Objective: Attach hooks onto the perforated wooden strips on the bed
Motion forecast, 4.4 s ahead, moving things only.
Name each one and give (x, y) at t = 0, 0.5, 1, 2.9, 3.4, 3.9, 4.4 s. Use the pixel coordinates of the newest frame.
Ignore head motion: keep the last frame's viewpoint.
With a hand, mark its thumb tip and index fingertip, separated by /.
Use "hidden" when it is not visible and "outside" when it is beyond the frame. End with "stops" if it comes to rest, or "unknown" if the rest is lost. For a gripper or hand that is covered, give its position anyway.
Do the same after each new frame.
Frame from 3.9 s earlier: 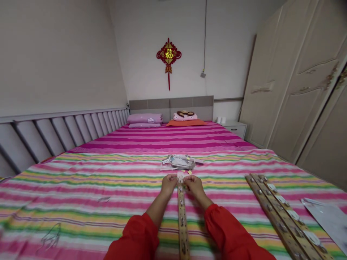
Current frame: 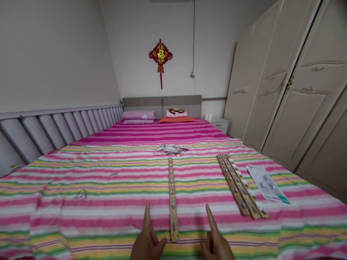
perforated wooden strip: (172, 194) (173, 194) (175, 195) (155, 178) (156, 179) (156, 179) (153, 178)
left hand: (162, 235)/(145, 206) (177, 228)/(167, 211) (171, 212)/(173, 207) unknown
right hand: (202, 239)/(210, 209) (180, 222)/(177, 232) (177, 210)/(165, 215) (152, 187)/(151, 196) (154, 190)/(151, 198) (155, 190)/(153, 199) (148, 190)/(146, 195)

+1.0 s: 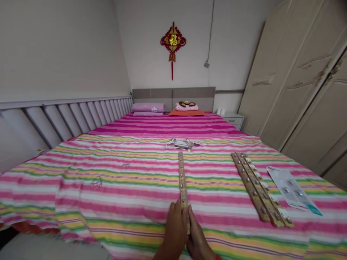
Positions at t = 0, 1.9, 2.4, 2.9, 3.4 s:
perforated wooden strip: (183, 188) (163, 169) (164, 171) (164, 171) (161, 169)
right hand: (188, 206)/(176, 208) (164, 180)/(162, 188) (166, 183)/(162, 190) (166, 183)/(164, 191) (160, 183)/(157, 187)

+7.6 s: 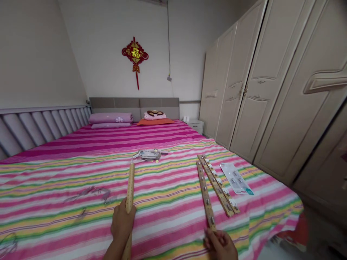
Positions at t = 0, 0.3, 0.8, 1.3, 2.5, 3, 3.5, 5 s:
perforated wooden strip: (205, 194) (205, 193) (202, 194) (138, 172) (111, 185) (110, 195) hidden (136, 195)
perforated wooden strip: (215, 185) (215, 185) (215, 185) (215, 185) (215, 185) (215, 185) (215, 185) (205, 181)
left hand: (132, 203)/(128, 198) (132, 203)/(127, 198) (136, 204)/(133, 198) (140, 192)/(138, 188) (88, 177)/(94, 180) (76, 170)/(90, 171) (103, 183)/(106, 179) (122, 217)/(124, 209)
right hand: (208, 226)/(213, 231) (215, 224)/(208, 220) (205, 204)/(196, 206) (140, 194)/(134, 201) (116, 200)/(118, 214) (121, 211)/(121, 228) unknown

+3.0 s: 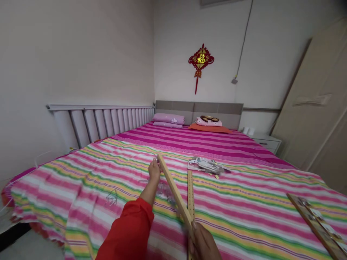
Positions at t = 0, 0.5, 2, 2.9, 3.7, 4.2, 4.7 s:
perforated wooden strip: (176, 194) hidden (200, 210) stops
perforated wooden strip: (314, 225) (314, 225) outside (239, 205) (174, 176) (176, 178) (170, 180)
left hand: (153, 158)/(159, 162) (170, 179)/(171, 175) (185, 225)/(186, 217) (219, 219)/(212, 210) (171, 187)/(174, 191) (165, 189)/(169, 191) (163, 166)/(168, 173)

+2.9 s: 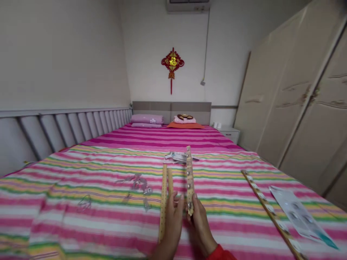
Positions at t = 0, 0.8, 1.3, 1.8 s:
perforated wooden strip: (190, 181) (146, 170) (148, 172) (142, 174)
left hand: (179, 195)/(178, 191) (145, 181)/(148, 183) (140, 184)/(144, 185) (137, 164)/(142, 169)
right hand: (195, 193)/(187, 201) (150, 186)/(147, 186) (155, 184)/(152, 188) (151, 196)/(149, 190)

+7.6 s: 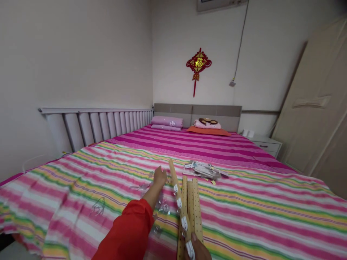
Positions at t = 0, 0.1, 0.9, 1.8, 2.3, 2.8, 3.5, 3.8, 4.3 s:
perforated wooden strip: (184, 206) (184, 206) (184, 206) (184, 206) (184, 206) (183, 239) (184, 243) (184, 242) (186, 246)
perforated wooden strip: (191, 211) (191, 211) (191, 211) (191, 211) (191, 211) (191, 211) (191, 241) (190, 240) (192, 243)
perforated wooden strip: (197, 212) (197, 212) (197, 212) (197, 212) (197, 212) (197, 212) (198, 239) (197, 237) (199, 240)
perforated wooden strip: hidden (181, 204) (181, 199) hidden hidden (212, 241) (209, 245) (207, 243) (210, 247)
left hand: (167, 166)/(168, 170) (170, 168)/(171, 174) (174, 184)/(174, 186) (173, 202)/(177, 208) unknown

